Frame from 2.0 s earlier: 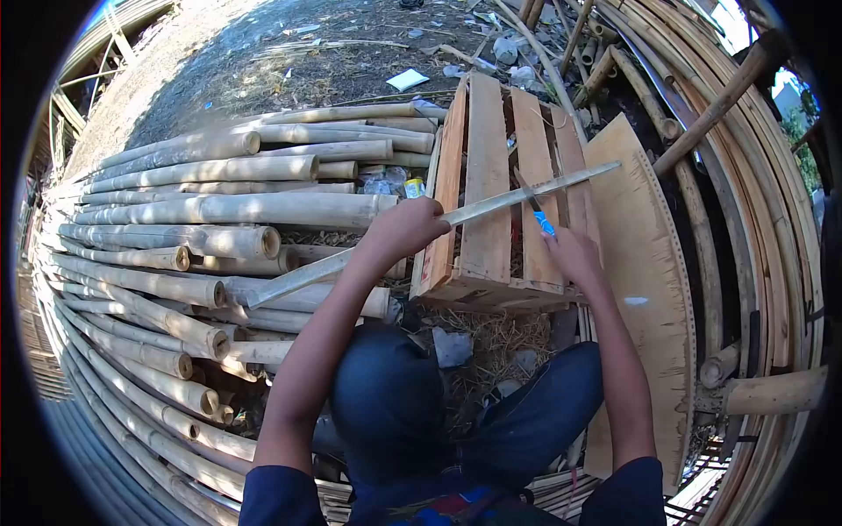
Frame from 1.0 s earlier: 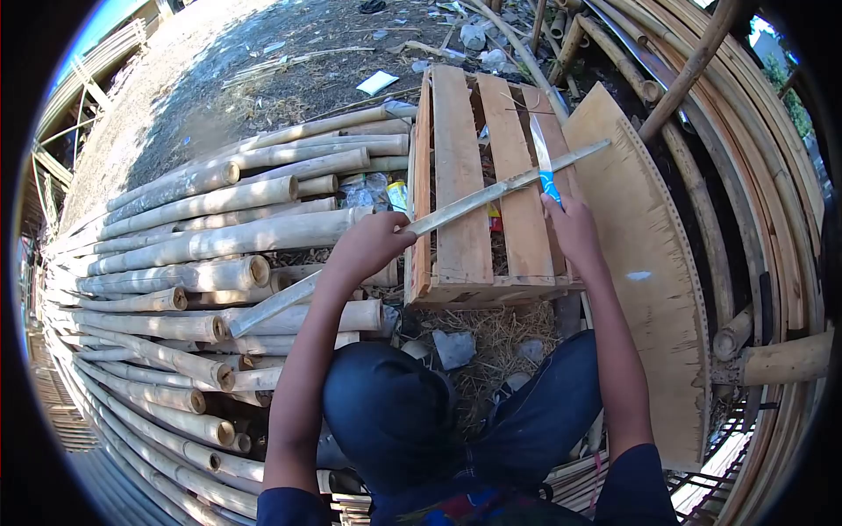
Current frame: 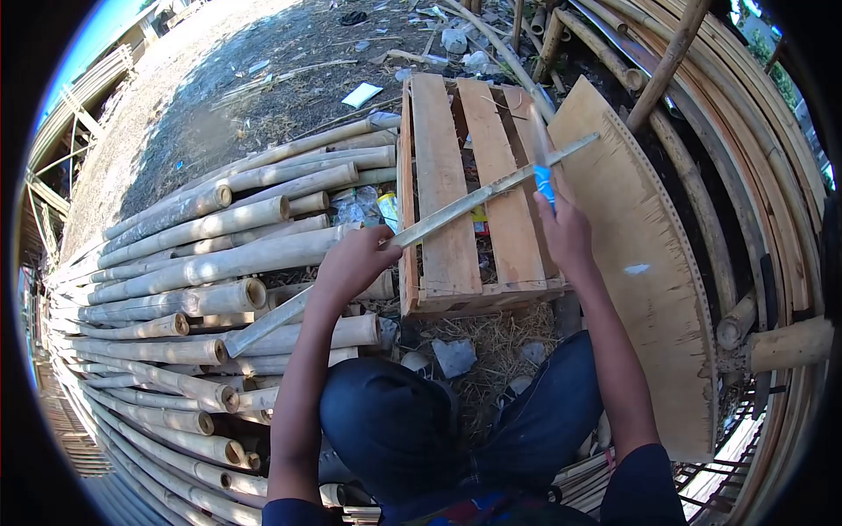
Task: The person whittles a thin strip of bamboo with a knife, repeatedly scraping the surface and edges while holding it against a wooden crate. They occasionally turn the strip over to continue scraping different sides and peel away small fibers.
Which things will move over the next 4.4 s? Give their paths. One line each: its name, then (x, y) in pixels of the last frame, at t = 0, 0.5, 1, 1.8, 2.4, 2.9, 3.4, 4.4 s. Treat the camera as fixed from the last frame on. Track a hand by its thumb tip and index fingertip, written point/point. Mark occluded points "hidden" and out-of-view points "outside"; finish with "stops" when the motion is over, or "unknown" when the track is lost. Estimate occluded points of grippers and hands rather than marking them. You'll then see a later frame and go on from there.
thin bamboo strip: (416, 234) (422, 225) (434, 216) (438, 221) (437, 219) (433, 225) (428, 229) (419, 230)
blue-handled knife: (541, 166) (544, 163) (557, 162) (554, 170) (535, 183) (525, 186) (521, 188) (482, 210)
left hand: (396, 249)/(388, 244) (394, 248)/(384, 241) (386, 247)/(381, 233) (412, 250)/(409, 216) (407, 248)/(405, 233) (412, 247)/(405, 246) (408, 248)/(403, 249) (402, 255)/(396, 249)
right hand: (530, 208)/(540, 223) (541, 193)/(544, 209) (556, 182)/(548, 193) (559, 185)/(552, 189) (534, 192)/(537, 202) (524, 199)/(530, 207) (519, 202)/(526, 211) (487, 218)/(498, 238)

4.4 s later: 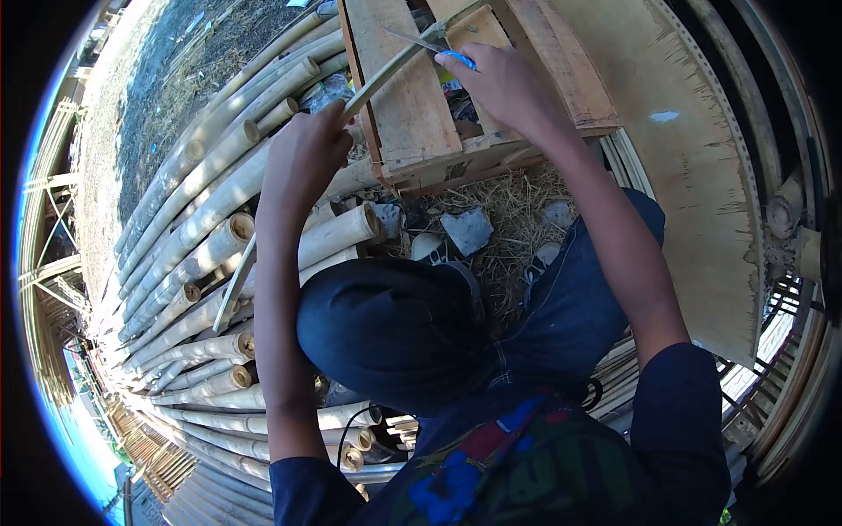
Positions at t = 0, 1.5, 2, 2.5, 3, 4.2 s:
thin bamboo strip: (360, 96) (371, 88) (371, 90) (367, 94) (376, 94) (388, 97)
blue-handled knife: (437, 50) (405, 68) (423, 49) (410, 63) (417, 59) (446, 34)
left hand: (347, 131)/(340, 127) (342, 129)/(337, 124) (345, 127)/(341, 120) (348, 126)/(341, 123) (357, 132)/(347, 130) (363, 131)/(361, 130)
right hand: (445, 57)/(472, 80) (410, 75)/(439, 104) (429, 60)/(459, 81) (415, 77)/(446, 98) (423, 68)/(454, 94) (448, 41)/(472, 62)

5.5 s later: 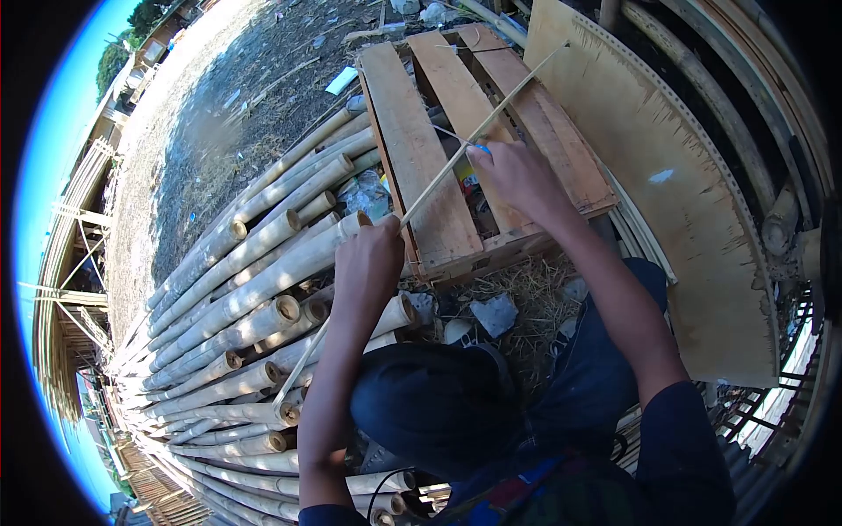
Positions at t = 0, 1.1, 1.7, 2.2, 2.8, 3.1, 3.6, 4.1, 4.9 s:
blue-handled knife: (470, 143) (505, 121) (469, 158) (474, 145) (481, 139) (440, 188) (457, 162) (472, 146) (502, 120)
left hand: (396, 234)/(386, 238) (395, 245)/(384, 251) (389, 241)/(381, 244) (405, 244)/(403, 254) (399, 244)/(386, 252) (400, 245)/(387, 251) (400, 243)/(390, 245) (401, 244)/(393, 249) (390, 249)/(382, 249)
right hand: (469, 148)/(490, 167) (504, 127)/(522, 148) (475, 163)/(502, 181) (476, 154)/(501, 171) (480, 155)/(505, 166) (445, 200)/(471, 207) (457, 173)/(483, 189) (469, 154)/(491, 167) (499, 125)/(519, 141)

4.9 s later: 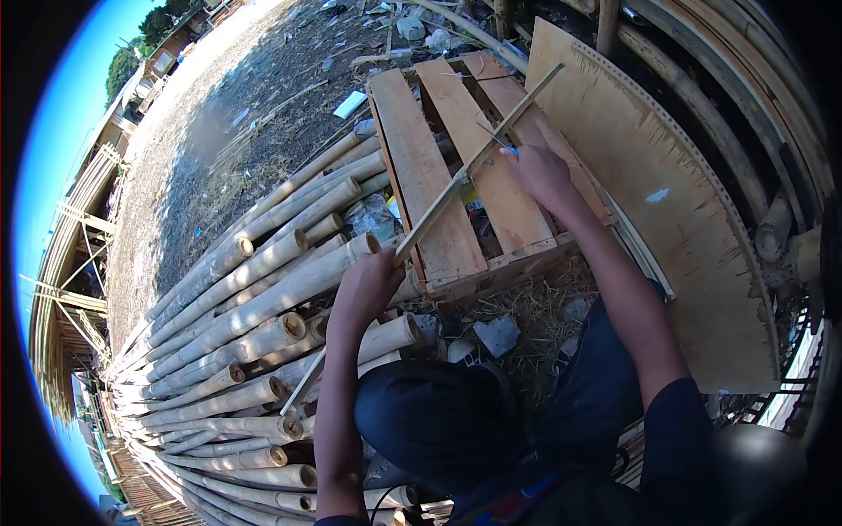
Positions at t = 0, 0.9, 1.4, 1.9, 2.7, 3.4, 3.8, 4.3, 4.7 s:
thin bamboo strip: (416, 233) (419, 223) (415, 228) (419, 232) (417, 234) (414, 232) (413, 227) (416, 228) (423, 209)
blue-handled knife: (505, 146) (502, 145) (489, 159) (477, 172) (484, 169) (524, 125) (481, 121) (503, 118) (473, 128)
left hand: (400, 267)/(391, 268) (393, 264)/(384, 265) (390, 271)/(381, 270) (401, 275)/(400, 281) (400, 279)/(400, 287) (395, 276)/(387, 280) (387, 268)/(378, 272) (387, 267)/(378, 271) (390, 262)/(381, 264)
right hand: (502, 151)/(521, 166) (500, 152)/(521, 167) (490, 168)/(511, 177) (477, 180)/(498, 188) (487, 174)/(511, 184) (519, 135)/(534, 142) (499, 130)/(502, 125) (511, 143)/(522, 139) (471, 160)/(488, 156)

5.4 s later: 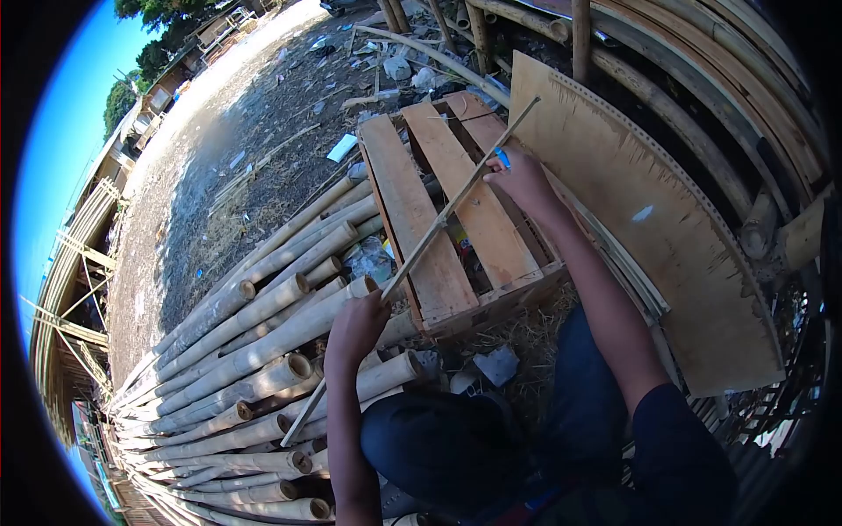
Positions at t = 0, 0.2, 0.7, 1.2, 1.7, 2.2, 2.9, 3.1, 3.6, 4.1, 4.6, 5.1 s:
blue-handled knife: (497, 150) (449, 175) (449, 170) (451, 212) (413, 270) (449, 223) (454, 220) (451, 222) (483, 178) (480, 184) (460, 181) (451, 186)
right hand: (489, 176)/(500, 167) (446, 201)/(458, 194) (445, 204)/(461, 198) (452, 215)/(470, 226) (416, 271)/(448, 287) (449, 231)/(477, 246) (457, 221)/(483, 236) (450, 229)/(475, 232) (479, 183)/(501, 198) (482, 189)/(506, 204) (465, 194)/(470, 188) (458, 197)/(462, 197)

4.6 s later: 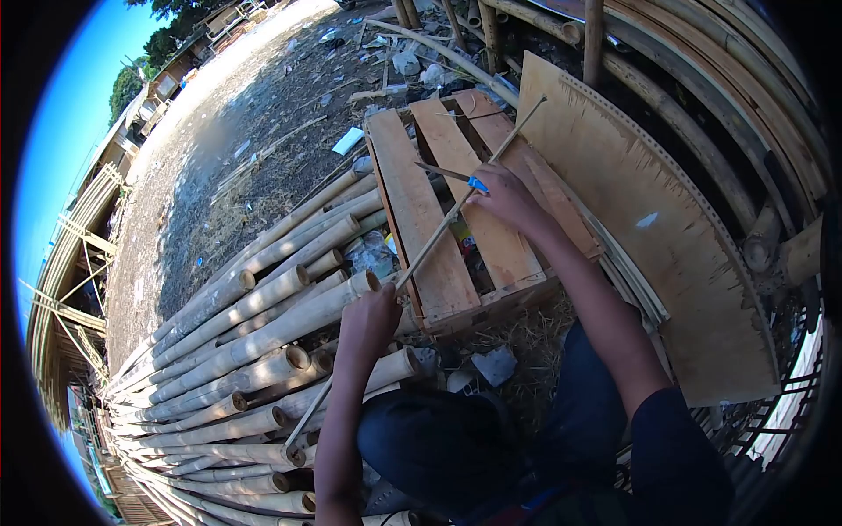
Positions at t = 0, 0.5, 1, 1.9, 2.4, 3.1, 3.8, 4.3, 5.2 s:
blue-handled knife: (467, 179) (458, 183) (451, 193) (456, 205) (475, 183) (482, 181) (469, 181) (467, 180) (465, 193)
left hand: (396, 303)/(387, 301) (394, 304)/(388, 302) (395, 303)/(387, 303) (405, 304)/(393, 307) (402, 301)/(391, 303) (400, 305)/(389, 306) (395, 306)/(385, 311) (440, 279)/(440, 246) (396, 320)/(372, 298)
right hand: (471, 192)/(477, 187) (464, 195)/(468, 196) (459, 198)/(463, 195) (450, 211)/(479, 225) (472, 190)/(498, 209) (479, 188)/(500, 203) (471, 196)/(476, 203) (474, 197)/(477, 205) (467, 194)/(487, 211)

